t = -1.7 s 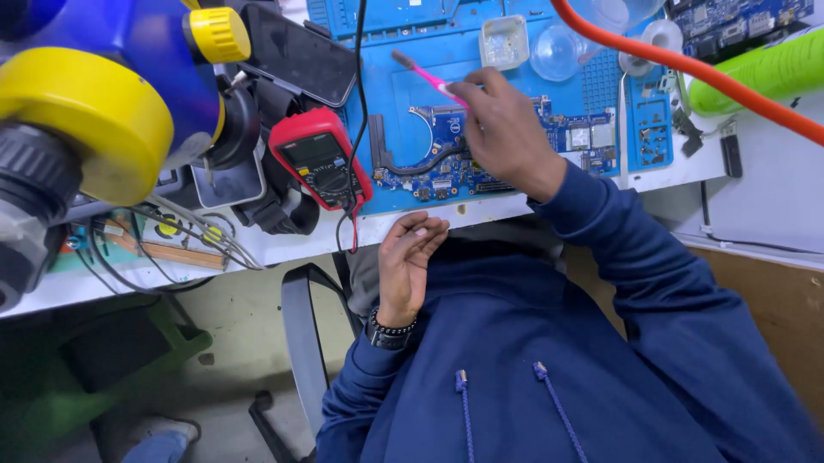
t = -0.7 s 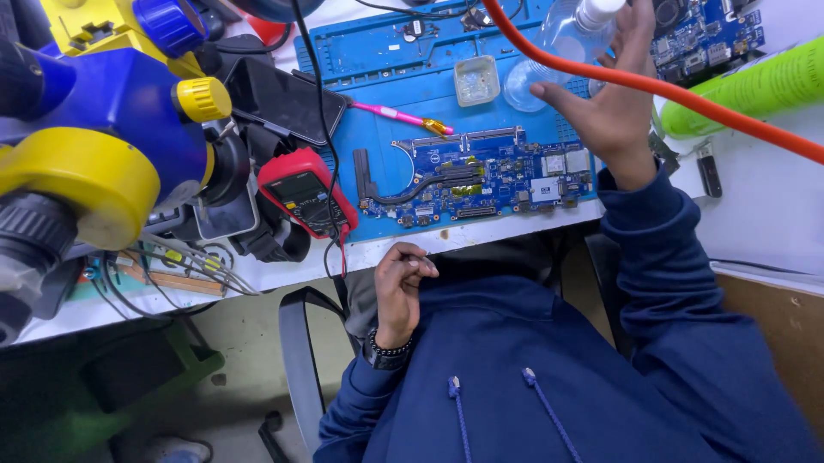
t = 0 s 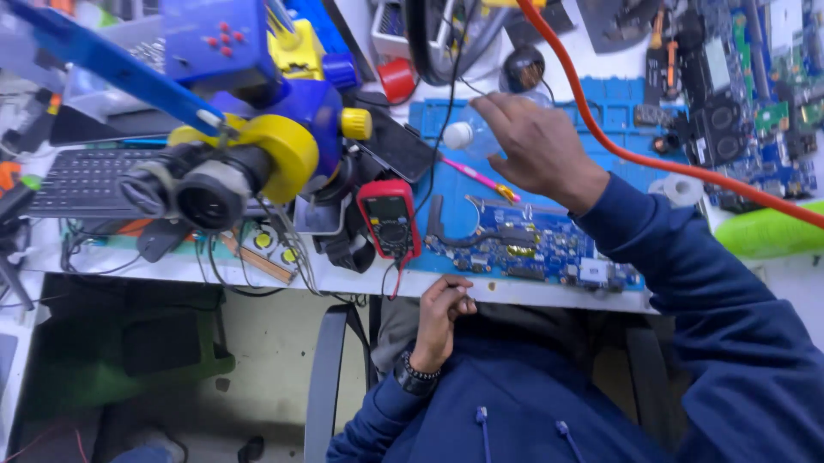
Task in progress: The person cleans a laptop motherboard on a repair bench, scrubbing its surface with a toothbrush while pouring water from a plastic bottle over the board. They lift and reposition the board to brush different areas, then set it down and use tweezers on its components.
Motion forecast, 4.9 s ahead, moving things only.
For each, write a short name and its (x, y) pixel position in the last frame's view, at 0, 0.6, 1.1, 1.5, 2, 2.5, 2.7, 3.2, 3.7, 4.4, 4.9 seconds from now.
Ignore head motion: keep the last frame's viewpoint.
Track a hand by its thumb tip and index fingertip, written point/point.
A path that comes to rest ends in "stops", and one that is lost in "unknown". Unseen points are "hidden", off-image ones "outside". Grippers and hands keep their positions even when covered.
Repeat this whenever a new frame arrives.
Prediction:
clear plastic bottle with white cap: (474, 135) (463, 91) (450, 86) (439, 88) (426, 86) (431, 89) (444, 105) (444, 105) (444, 105) hidden hidden
metal tweezers: (647, 248) (647, 248) (647, 248) (647, 248) (647, 248) (647, 248) (647, 248) (647, 248) (647, 248) (641, 247) (667, 264)
left hand: (460, 289)/(471, 284) (453, 290)/(463, 289) (444, 289)/(455, 286) (442, 284)/(452, 283) (439, 287)/(449, 285) (443, 287)/(454, 284) (445, 290)/(455, 284) (476, 292)/(484, 290) (492, 245)/(493, 235) (469, 273)/(471, 267) (475, 274)/(479, 269)
right hand: (491, 158)/(479, 102) (453, 116)/(477, 57) (434, 99)/(468, 46) (425, 100)/(451, 36) (407, 93)/(430, 27) (439, 122)/(454, 32) (481, 128)/(487, 106) (697, 223)/(677, 238) (664, 288)/(664, 306) (645, 282)/(652, 273) (701, 297)/(704, 292)

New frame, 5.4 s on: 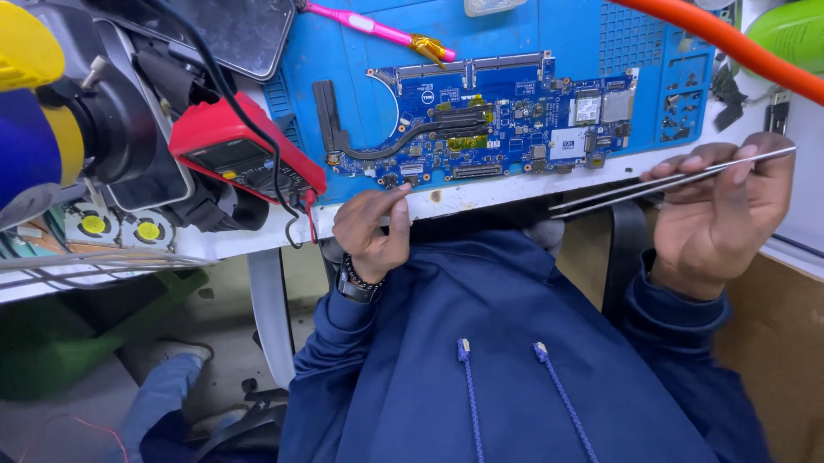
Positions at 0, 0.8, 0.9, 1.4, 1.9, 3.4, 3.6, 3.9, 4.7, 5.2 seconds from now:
metal tweezers: (676, 180) (573, 238) (535, 262) (443, 206) (381, 194) (402, 186) (423, 189) (473, 194) (557, 233) (578, 154)
blue laptop motherboard: (483, 121) (483, 121) (483, 121) (483, 121) (484, 123) (483, 82) (483, 82) (483, 82) (483, 82) (479, 73)
left hand: (402, 202)/(405, 189) (529, 266)/(548, 251) (516, 241)/(550, 228) (438, 213)/(464, 202) (403, 192)/(386, 176) (413, 190)/(394, 172) (429, 197)/(417, 184) (468, 206)/(466, 181) (512, 290)/(501, 228) (413, 169)/(405, 143)
right hand: (741, 156)/(741, 154) (567, 270)/(604, 256) (544, 281)/(574, 276) (544, 210)/(615, 138) (584, 168)/(665, 100) (598, 136)/(663, 95) (561, 170)/(607, 129) (475, 224)/(472, 200) (525, 209)/(527, 197) (541, 152)/(562, 139)

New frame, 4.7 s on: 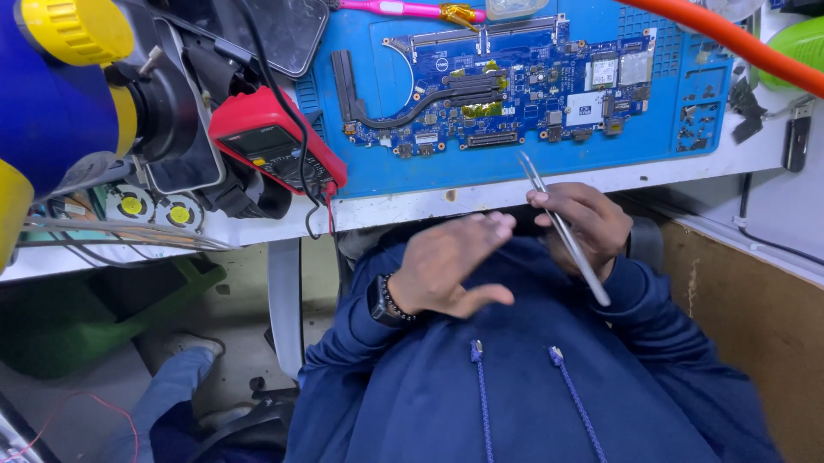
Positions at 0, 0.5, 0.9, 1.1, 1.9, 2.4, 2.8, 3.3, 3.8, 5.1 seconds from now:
metal tweezers: (564, 231) (591, 163) (566, 186) (584, 181) (676, 115) (684, 113) (678, 79) (666, 50) outside outside
blue laptop motherboard: (497, 87) (496, 80) (491, 82) (491, 79) (504, 83) (511, 79) (512, 75) (515, 74) (511, 84) (511, 84)
small square translucent plastic container: (515, 6) (515, 6) (515, 6) (515, 6) (515, 6) (515, 6) (515, 6) (515, 6) (515, 6) outside
left hand: (518, 286)/(510, 225) (429, 169)/(422, 143) (422, 146)/(399, 110) (415, 159)/(391, 112) (419, 187)/(417, 139) (434, 160)/(386, 114) (443, 180)/(413, 142) (445, 209)/(413, 167) (438, 207)/(403, 170) (434, 212)/(398, 171)
right hand: (535, 210)/(537, 199) (554, 158)/(574, 146) (534, 173)/(564, 173) (554, 171)/(583, 163) (650, 113)/(671, 108) (662, 115)/(669, 110) (657, 81)/(672, 72) (634, 57)/(645, 46) (533, 15)/outside outside

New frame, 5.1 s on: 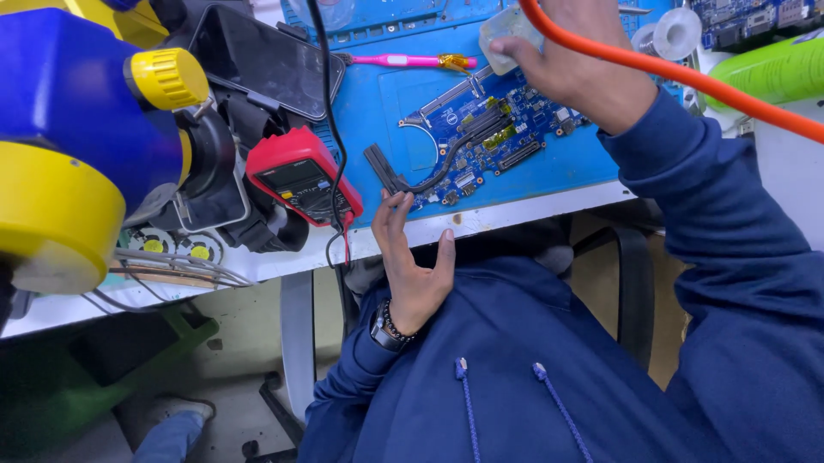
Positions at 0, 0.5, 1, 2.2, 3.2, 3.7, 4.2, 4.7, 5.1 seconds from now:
metal tweezers: (618, 9) hidden hidden (625, 109) (654, 98) (589, 157) (582, 151) (579, 155) (575, 160)
blue laptop motherboard: (505, 121) (505, 121) (505, 121) (506, 114) (508, 96) stops
small square translucent plastic container: (509, 39) (485, 24) (463, 12) stops
left hand: (446, 233)/(412, 197) (446, 231)/(413, 198) (440, 230)/(407, 198) (431, 215)/(422, 189) (455, 224)/(434, 197) (422, 218)/(403, 211) (420, 217)/(412, 218) stops

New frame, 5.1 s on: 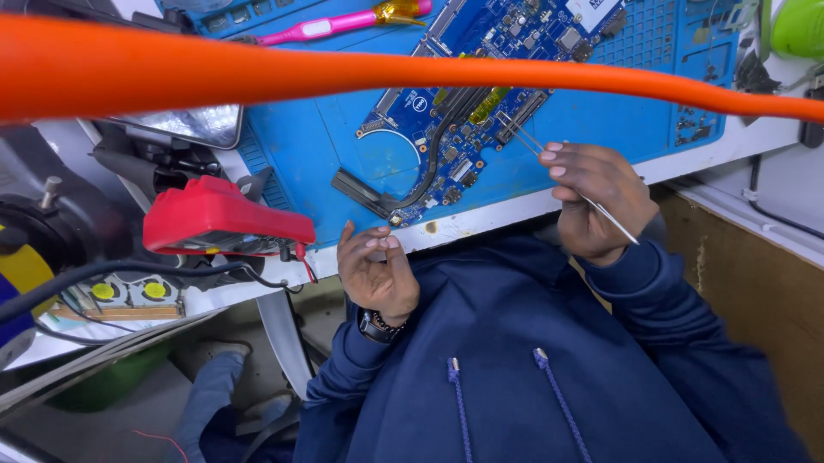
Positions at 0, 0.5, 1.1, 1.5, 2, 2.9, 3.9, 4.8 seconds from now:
metal tweezers: (569, 181) (569, 180) (570, 181) (637, 132) (637, 140) (624, 147) (661, 133) (649, 158)
left hand: (388, 237)/(377, 244) (388, 237)/(377, 244) (389, 237)/(378, 243) (413, 244)/(409, 241) (409, 244)/(428, 230) (382, 257)/(424, 245) (397, 257)/(445, 251) (444, 175)/(464, 200)
right hand: (545, 188)/(548, 173) (548, 181)/(550, 173) (548, 186)/(551, 171) (666, 132)/(636, 120) (670, 134)/(632, 125) (621, 151)/(629, 139) (666, 134)/(670, 127) (655, 155)/(656, 147)

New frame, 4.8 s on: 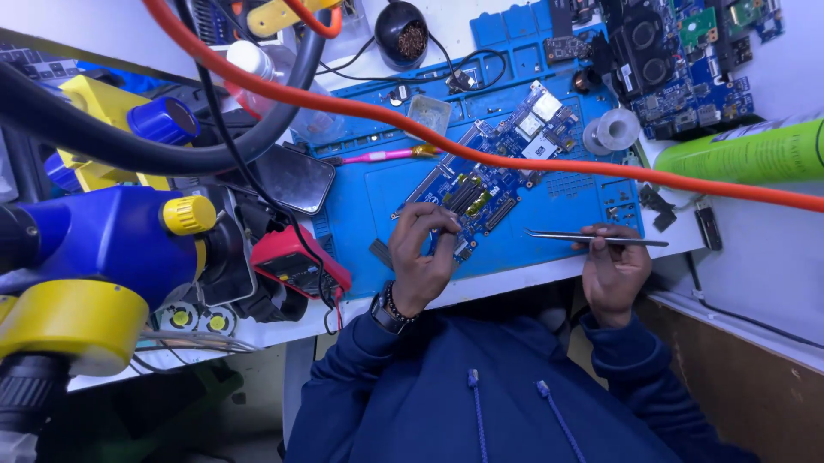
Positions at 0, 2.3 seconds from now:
metal tweezers: (597, 239) (594, 220)
right hand: (600, 236)/(602, 233) (583, 217)/(589, 214)

